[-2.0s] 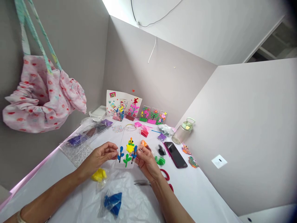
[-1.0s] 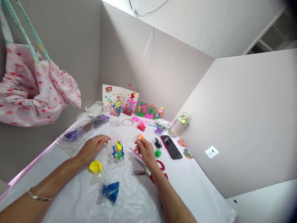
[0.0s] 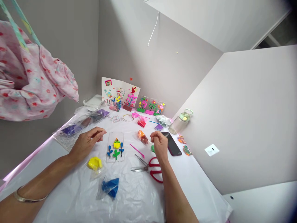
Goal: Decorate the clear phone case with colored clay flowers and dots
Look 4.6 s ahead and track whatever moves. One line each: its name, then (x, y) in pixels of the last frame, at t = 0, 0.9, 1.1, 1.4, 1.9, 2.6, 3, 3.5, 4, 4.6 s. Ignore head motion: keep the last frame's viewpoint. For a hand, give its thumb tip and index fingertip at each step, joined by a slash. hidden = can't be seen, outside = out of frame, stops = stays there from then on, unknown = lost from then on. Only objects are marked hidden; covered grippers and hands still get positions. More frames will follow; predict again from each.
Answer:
bag of blue clay: (110, 187) (147, 150) (144, 149) stops
bag of red clay: (142, 123) (142, 123) (142, 123) (140, 122) (122, 137) (119, 139) (116, 142) (117, 142) (143, 131) (139, 130)
small piece of red clay: hidden hidden hidden hidden hidden hidden hidden (109, 145) (103, 134) (99, 132)
left hand: (104, 132)/(105, 135) (106, 136)/(106, 138) (104, 136)/(106, 136) (105, 136)/(108, 136) (111, 136)/(113, 136) (109, 137)/(115, 137) (115, 143)/(115, 143) (112, 146)/(106, 151) (104, 130)/(102, 136) (100, 127)/(103, 132)
right hand: (154, 137)/(150, 138) (148, 147)/(144, 142) (144, 130)/(145, 126) (138, 122)/(140, 119) (124, 143)/(122, 133) (122, 143)/(118, 137) (122, 145)/(115, 141) (120, 144)/(115, 141) (143, 130)/(142, 127) (138, 133)/(137, 129)

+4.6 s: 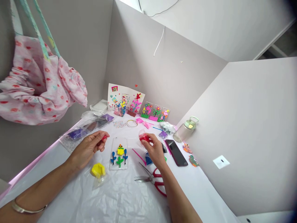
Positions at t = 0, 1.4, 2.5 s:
bag of red clay: (144, 138) (138, 142) (137, 142)
left hand: (106, 133)/(108, 137) (108, 135)/(100, 138) (108, 135)/(107, 135)
right hand: (143, 140)/(141, 136) (137, 144)/(135, 141) (135, 144)/(134, 143)

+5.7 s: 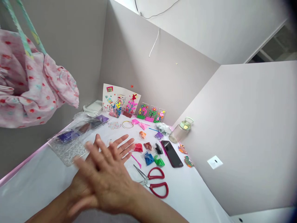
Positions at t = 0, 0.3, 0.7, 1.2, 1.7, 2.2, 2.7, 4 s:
left hand: (126, 151)/(130, 139) (119, 137)/(132, 145) (119, 132)/(120, 129) (119, 135)/(119, 134) (120, 139)/(120, 140) (119, 139)/(119, 141) (119, 140)/(120, 136) (113, 142)/(117, 136)
right hand: (70, 202)/(77, 154) (99, 151)/(107, 125) (128, 140)/(125, 134) (124, 144)/(121, 140) (123, 146)/(121, 144) (123, 146)/(121, 145) (123, 144)/(121, 143) (118, 152)/(116, 148)

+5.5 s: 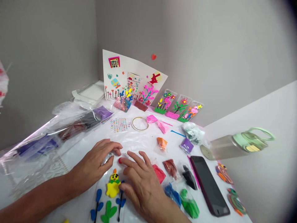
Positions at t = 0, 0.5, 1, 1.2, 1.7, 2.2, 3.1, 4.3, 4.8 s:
bag of yellow clay: (66, 221) (66, 221) (66, 221) (66, 221) outside (153, 214) outside outside outside
left hand: (112, 156)/(122, 150) (113, 154)/(122, 149) (113, 148)/(118, 142) (111, 141)/(115, 136) (84, 182)/(94, 166) outside outside (113, 172)/(118, 168) (119, 187)/(122, 172)
right hand: (119, 185)/(120, 178) (116, 188)/(119, 179) (129, 189)/(121, 198) outside outside outside outside outside outside

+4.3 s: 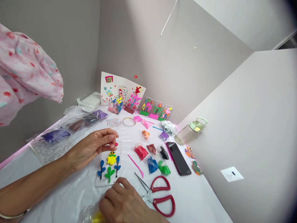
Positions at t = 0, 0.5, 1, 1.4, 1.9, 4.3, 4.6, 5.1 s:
bag of yellow clay: (97, 217) (102, 214) (102, 214) (102, 214) (102, 214) (95, 216) (98, 214) (101, 209)
small piece of yellow clay: hidden (117, 140) (120, 144) hidden hidden (79, 217) (70, 214) (58, 211)
left hand: (116, 133)/(118, 135) (119, 138)/(120, 137) (122, 145)/(121, 142) (123, 144)/(120, 147) (121, 150)/(118, 149) (79, 217)/(75, 221) (80, 217)/(89, 212) (82, 207)/(75, 212)
right hand: outside/(104, 208) (121, 153)/(121, 154) (119, 148)/(119, 142) (121, 147)/(120, 148) (121, 148)/(119, 152) (98, 222)/(90, 210) outside/(91, 205) (95, 221)/(95, 197)

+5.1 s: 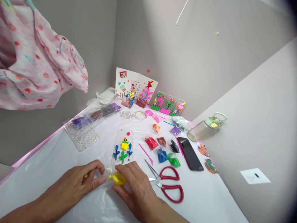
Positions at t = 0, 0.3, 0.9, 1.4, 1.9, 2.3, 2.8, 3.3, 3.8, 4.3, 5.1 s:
bag of yellow clay: (118, 179) (106, 193) hidden hidden hidden hidden hidden hidden hidden hidden hidden
small piece of yellow clay: (86, 176) (99, 158) (117, 132) (129, 117) (129, 123) (129, 124) (129, 126) (130, 129) (130, 131) (130, 132) (131, 130)
left hand: (103, 177)/(97, 180) (94, 183)/(80, 188) (128, 111)/(128, 112) (132, 116)/(130, 118) (132, 124)/(131, 126) (133, 125)/(129, 127) (132, 126)/(130, 129) (132, 128)/(131, 131) (131, 130)/(131, 134) (131, 131)/(131, 134) (126, 129)/(129, 132)
right hand: (113, 189)/(113, 171) (103, 210)/(106, 189) (132, 137)/(130, 138) (134, 129)/(131, 131) (136, 130)/(133, 132) (136, 130)/(133, 132) (136, 131)/(133, 132) (135, 131)/(133, 133) (136, 131)/(133, 133) (135, 131)/(133, 133) (132, 136)/(133, 139)

